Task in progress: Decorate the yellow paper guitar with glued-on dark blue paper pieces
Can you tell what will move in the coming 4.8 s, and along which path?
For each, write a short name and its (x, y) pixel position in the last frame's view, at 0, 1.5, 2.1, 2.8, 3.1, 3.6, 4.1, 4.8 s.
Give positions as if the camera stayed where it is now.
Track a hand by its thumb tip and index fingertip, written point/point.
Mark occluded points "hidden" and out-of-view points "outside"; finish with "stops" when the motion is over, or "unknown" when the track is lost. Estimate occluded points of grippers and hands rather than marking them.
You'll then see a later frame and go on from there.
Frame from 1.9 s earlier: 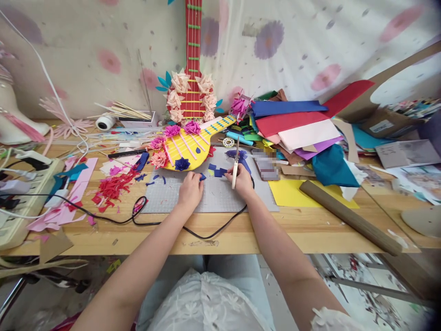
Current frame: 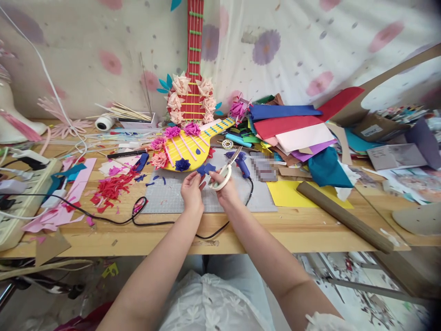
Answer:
white-handled scissors: (227, 170) (221, 162) (211, 177) (212, 177) (211, 177) (210, 177) (215, 171) (206, 162)
small dark blue paper piece: (206, 169) (202, 170) (203, 180) (203, 181) (203, 181) (204, 182) (204, 180) (199, 176)
left hand: (199, 174)/(196, 173) (200, 176)/(196, 173) (201, 183)/(203, 177) (202, 183)/(202, 174) (202, 183)/(201, 174) (202, 184)/(202, 175) (205, 182)/(202, 176) (202, 180)/(196, 179)
right hand: (210, 172)/(217, 172) (203, 171)/(213, 168) (207, 182)/(209, 178) (207, 183)/(210, 179) (207, 185)/(209, 179) (208, 183)/(209, 178) (208, 184)/(211, 178) (200, 180)/(206, 174)

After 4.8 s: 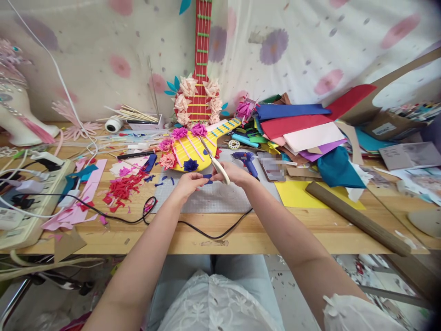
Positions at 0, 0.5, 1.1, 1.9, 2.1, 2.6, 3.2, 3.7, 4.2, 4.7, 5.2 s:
white-handled scissors: (215, 163) (205, 172) (195, 171) (187, 177) (183, 178) (182, 179) (182, 179) (182, 182) (184, 181) (180, 182) (186, 173)
small dark blue paper piece: (207, 177) (179, 155) (182, 163) (171, 166) (167, 168) (167, 170) (165, 172) (164, 174) (166, 174) (162, 177) (171, 174)
left hand: (211, 181)/(205, 179) (180, 157)/(178, 158) (180, 162)/(178, 161) (171, 169)/(169, 168) (168, 170)/(164, 169) (166, 172)/(164, 167) (165, 172)/(162, 169) (163, 175)/(161, 171) (166, 175)/(165, 170) (161, 178)/(161, 173) (172, 176)/(169, 173)
right hand: (208, 180)/(214, 174) (198, 182)/(207, 183) (187, 175)/(198, 184) (178, 184)/(192, 187) (175, 185)/(189, 187) (174, 187)/(188, 189) (175, 186)/(184, 190) (176, 189)/(187, 192) (178, 188)/(189, 190) (174, 188)/(186, 192) (175, 172)/(180, 178)

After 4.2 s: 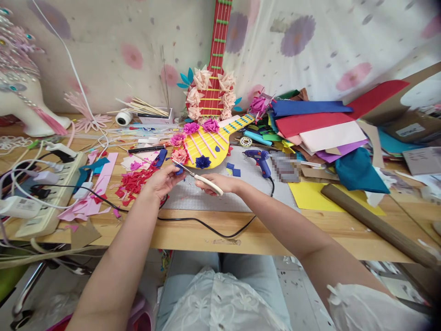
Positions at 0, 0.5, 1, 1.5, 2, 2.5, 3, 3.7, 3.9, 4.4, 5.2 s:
white-handled scissors: (198, 177) (194, 178) (200, 169) (205, 165) (213, 156) (214, 156) (210, 165) (208, 170) (208, 171) (205, 172) (200, 171)
small dark blue paper piece: (179, 170) (175, 173) (185, 170) (190, 170) (195, 165) (195, 164) (187, 157) (192, 159) (191, 161) (188, 161) (175, 163)
left hand: (179, 171)/(178, 166) (174, 173)/(174, 168) (186, 172)/(183, 168) (193, 174)/(190, 167) (195, 165)/(193, 166) (196, 163)/(192, 164) (188, 159)/(187, 158) (192, 160)/(189, 159) (192, 161)/(189, 161) (187, 162)/(185, 162) (175, 164)/(174, 164)
right hand: (193, 185)/(203, 187) (189, 185)/(199, 189) (190, 168)/(193, 174) (193, 172)/(199, 169) (196, 166)/(206, 163) (198, 164)/(208, 161) (200, 170)/(209, 175) (199, 174)/(209, 183) (199, 178)/(210, 185) (197, 178)/(207, 183) (191, 178)/(203, 182)

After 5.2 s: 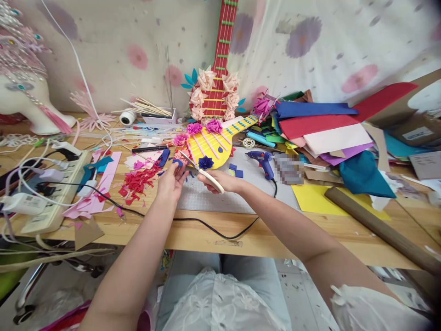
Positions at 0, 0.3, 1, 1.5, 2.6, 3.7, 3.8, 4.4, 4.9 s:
white-handled scissors: (203, 172) (195, 176) (197, 174) (202, 178) hidden (209, 170) (209, 169) (211, 179) (212, 176)
small dark blue paper piece: (178, 163) (177, 166) (178, 166) (184, 172) (185, 178) (195, 172) stops
left hand: (178, 164)/(176, 164) (176, 167)/(175, 166) (178, 168)/(176, 165) (185, 171)/(184, 167) (186, 177)/(184, 175) (194, 174)/(192, 171) (195, 173)/(194, 170) (196, 168)/(194, 169) (196, 166)/(195, 168)
right hand: (194, 178)/(206, 182) (187, 183)/(198, 188) (190, 182)/(200, 185) (195, 186)/(207, 188) unknown

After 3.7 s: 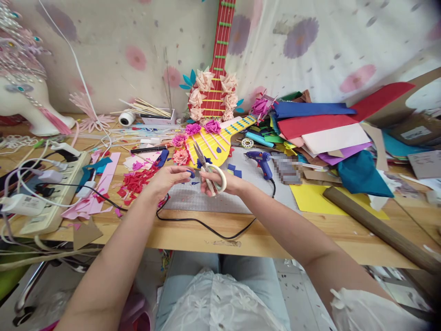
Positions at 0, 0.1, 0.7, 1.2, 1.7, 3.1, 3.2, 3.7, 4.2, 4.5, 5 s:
white-handled scissors: (207, 170) (207, 169) (210, 179) (210, 176) stops
right hand: (198, 172)/(203, 182) (197, 170)/(201, 180) (205, 189)/(214, 180) (206, 185)/(216, 176) (206, 186)/(215, 177) (206, 184)/(215, 176) (207, 185)/(216, 176) (205, 187)/(214, 177) (206, 189)/(215, 177) stops

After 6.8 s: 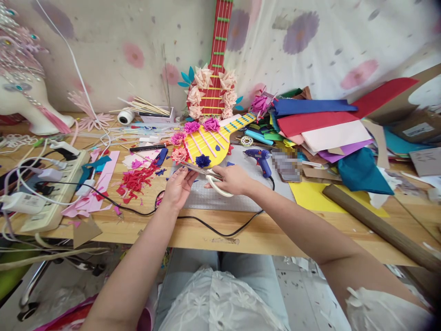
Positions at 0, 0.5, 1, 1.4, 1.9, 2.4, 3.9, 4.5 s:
white-handled scissors: (208, 174) (209, 173) (208, 173) (209, 173) (214, 164) (217, 162) (235, 165) (248, 162)
small dark blue paper piece: (188, 168) (189, 168) (188, 168) (188, 168) (193, 174) (205, 177) (226, 180) (234, 175)
left hand: (188, 167)/(188, 167) (188, 168)/(187, 167) (191, 168)/(187, 168) (192, 169)/(188, 168) (196, 171)/(191, 175) (206, 175)/(202, 176) (228, 181)/(221, 177) (233, 175)/(225, 172)
right hand: (205, 184)/(215, 177) (206, 184)/(216, 177) (205, 186)/(215, 175) (206, 185)/(215, 175) (205, 174)/(215, 172) (204, 180)/(213, 172) (227, 183)/(233, 174) (239, 175)/(242, 171)

